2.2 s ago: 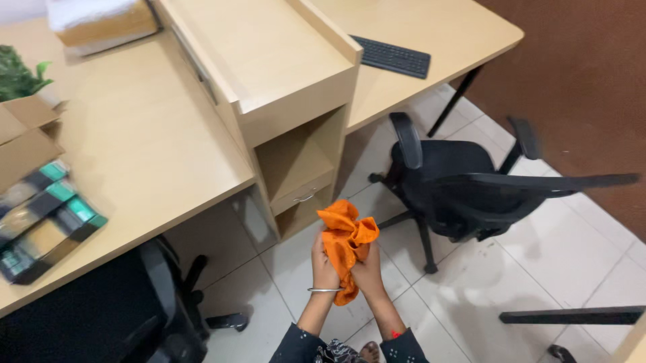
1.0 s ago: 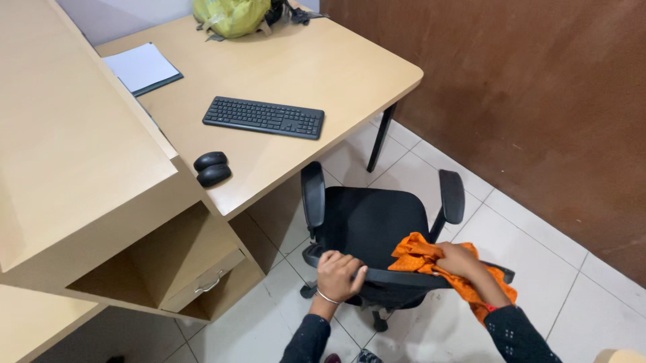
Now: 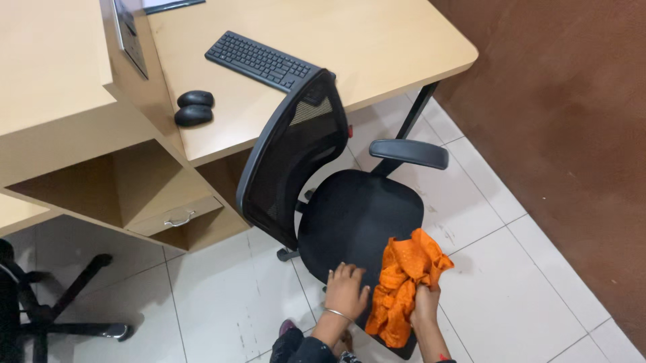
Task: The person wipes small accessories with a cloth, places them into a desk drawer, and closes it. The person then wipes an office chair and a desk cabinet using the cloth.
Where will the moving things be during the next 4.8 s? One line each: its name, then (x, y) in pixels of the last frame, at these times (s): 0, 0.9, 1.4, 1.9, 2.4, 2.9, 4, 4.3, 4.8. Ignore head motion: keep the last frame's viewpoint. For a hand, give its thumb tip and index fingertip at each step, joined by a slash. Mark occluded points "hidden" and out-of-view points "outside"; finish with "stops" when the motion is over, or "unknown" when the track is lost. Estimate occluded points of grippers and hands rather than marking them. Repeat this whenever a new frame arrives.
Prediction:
orange cloth: (406, 280) (416, 232) (391, 238) (350, 213) (396, 221) (382, 203) (298, 217) (291, 290) (299, 219)
black mesh office chair with T-shaped armrests: (338, 207) (362, 187) (372, 202) (373, 206) (374, 206) (372, 211) (360, 191) (352, 193) (365, 200)
left hand: (366, 288)/(363, 270) (346, 254)/(340, 253) (365, 231)/(347, 218) (369, 250)/(349, 232) (372, 252)/(349, 223) (370, 254)/(348, 225) (277, 261)/(278, 253) (251, 275)/(242, 268) (297, 251)/(289, 242)
right hand: (419, 273)/(417, 265) (415, 238)/(423, 230) (389, 251)/(374, 237) (346, 232)/(334, 217) (389, 242)/(380, 222) (370, 218)/(369, 202) (303, 237)/(297, 221) (289, 293)/(287, 280) (307, 235)/(302, 220)

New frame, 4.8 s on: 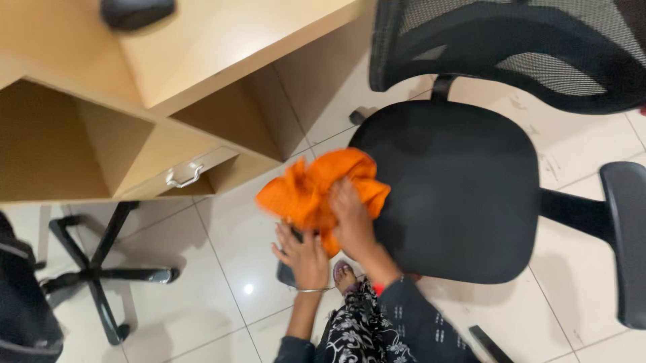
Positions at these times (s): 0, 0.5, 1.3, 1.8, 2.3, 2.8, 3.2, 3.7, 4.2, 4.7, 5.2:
orange cloth: (323, 194) (617, 307) (571, 240) (522, 157) (478, 222) (397, 172) (456, 129) (448, 245) (450, 199) (343, 252) (329, 176)
black mesh office chair with T-shaped armrests: (444, 161) (462, 155) (460, 149) (441, 155) (449, 141) (421, 140) (396, 149) (438, 139) (501, 159) (444, 185) (490, 184)
left hand: (319, 239)/(308, 224) (465, 248)/(463, 228) (545, 304)/(555, 288) (403, 231)/(401, 177) (420, 231)/(401, 177) (419, 231)/(400, 207) (431, 228)/(401, 207) (453, 248)/(433, 226) (200, 64)/outside (278, 219)/(245, 166) (384, 317)/(390, 263)
right hand: (336, 220)/(328, 197) (613, 344)/(645, 333) (560, 280)/(595, 247) (527, 149)/(529, 142) (476, 245)/(466, 221) (377, 183)/(372, 162) (445, 131)/(433, 112) (441, 238)/(442, 215) (482, 217)/(518, 166) (343, 275)/(381, 204) (301, 173)/(261, 67)

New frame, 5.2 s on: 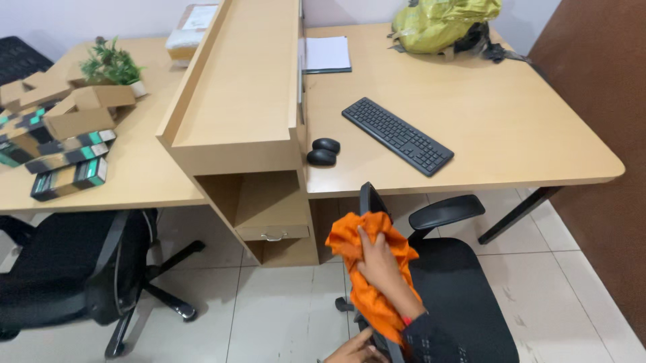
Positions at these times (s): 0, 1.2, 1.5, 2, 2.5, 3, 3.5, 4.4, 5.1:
orange cloth: (371, 267) (384, 294) (420, 330) (374, 271) (413, 325) (364, 269) (370, 266) (143, 290) (71, 241)
black mesh office chair with T-shaped armrests: (434, 297) (433, 270) (417, 258) (419, 230) (423, 245) (431, 253) (429, 255) (288, 251) hidden
black office chair with loop armrests: (76, 267) (76, 267) (76, 267) (76, 267) (76, 267) (76, 267) (76, 267) (76, 267) outside
left hand: (377, 346)/(385, 323) (371, 243)/(366, 217) (353, 223)/(348, 210) (367, 230)/(368, 210) (349, 245)/(364, 240) (351, 256)/(361, 231) (362, 261)/(360, 231) (108, 290)/(124, 282) outside
right hand: (361, 263)/(361, 226) (381, 298)/(375, 299) (393, 300)/(385, 300) (357, 269)/(356, 263) (367, 267)/(368, 264) (354, 274)/(352, 265) (367, 259)/(364, 255) (163, 278)/(159, 269) (68, 233)/(69, 221)

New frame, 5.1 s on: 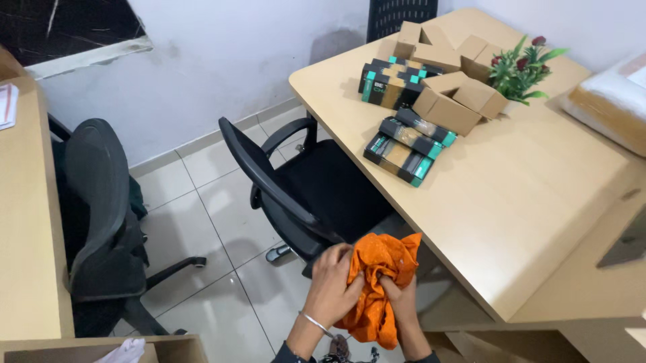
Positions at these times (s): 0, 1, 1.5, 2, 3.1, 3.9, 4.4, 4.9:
orange cloth: (381, 282) (273, 221) (292, 221) (345, 220) (290, 246) (304, 258) (360, 190) (380, 158)
black office chair with loop armrests: (313, 197) (313, 171) (308, 164) (299, 182) (321, 189) (340, 180) stops
left hand: (358, 275)/(361, 255) (264, 183)/(265, 182) (249, 132)/(242, 133) (294, 217)/(257, 210) (274, 241)/(274, 244) (306, 230)/(294, 219) (345, 227)/(319, 200) (347, 224)/(320, 199)
right hand: (385, 275)/(388, 258) (270, 206)/(277, 199) (306, 214)/(306, 208) (348, 212)/(348, 209) (290, 252)/(289, 251) (307, 267)/(305, 245) (344, 191)/(357, 176) (379, 161)/(383, 151)

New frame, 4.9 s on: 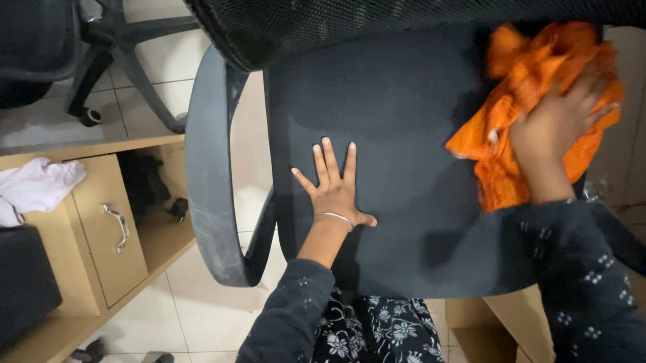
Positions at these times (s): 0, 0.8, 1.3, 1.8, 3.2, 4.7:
orange cloth: (537, 111) (441, 109) (452, 197) (378, 246) (210, 212) (392, 213)
black office chair with loop armrests: (419, 136) (419, 136) (419, 136) (419, 136) (370, 175) (261, 122)
left hand: (376, 225)/(349, 142) (373, 232)/(364, 144) (378, 224)/(361, 144) (295, 278)/(252, 252) (177, 243)/(181, 213) (306, 238)/(277, 178)
right hand: (533, 118)/(558, 98) (425, 91)/(433, 52) (438, 205)/(433, 174) (369, 248)/(377, 229) (190, 235)/(193, 203) (414, 205)/(425, 182)

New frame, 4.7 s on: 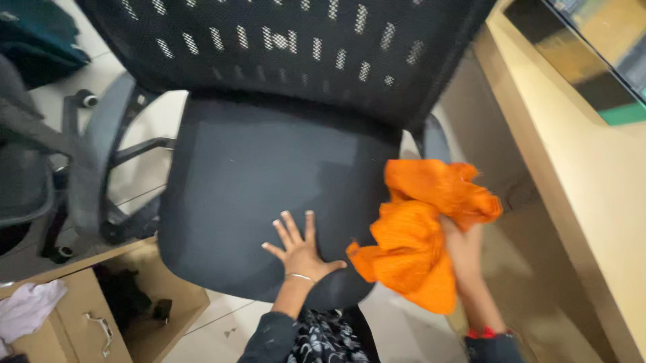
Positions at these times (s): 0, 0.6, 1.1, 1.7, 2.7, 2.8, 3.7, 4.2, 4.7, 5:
orange cloth: (424, 230) (404, 176) (401, 302) outside (515, 249) (514, 257) (372, 194) outside (356, 243) (382, 217)
black office chair with loop armrests: (283, 166) (268, 157) (299, 171) (311, 221) (282, 209) (303, 200) (267, 190) (309, 231) (289, 231) (291, 221)
left hand: (342, 269)/(305, 215) (366, 274)/(363, 224) (337, 306)/(343, 283) outside outside outside outside/(189, 350) outside outside outside
right hand: (444, 218)/(450, 195) (425, 153)/(428, 123) (424, 289)/(440, 263) outside (495, 217)/(515, 188) (468, 226)/(484, 201) (326, 219)/(310, 207) (245, 349)/(229, 336) (322, 264)/(331, 241) (365, 223)/(367, 216)

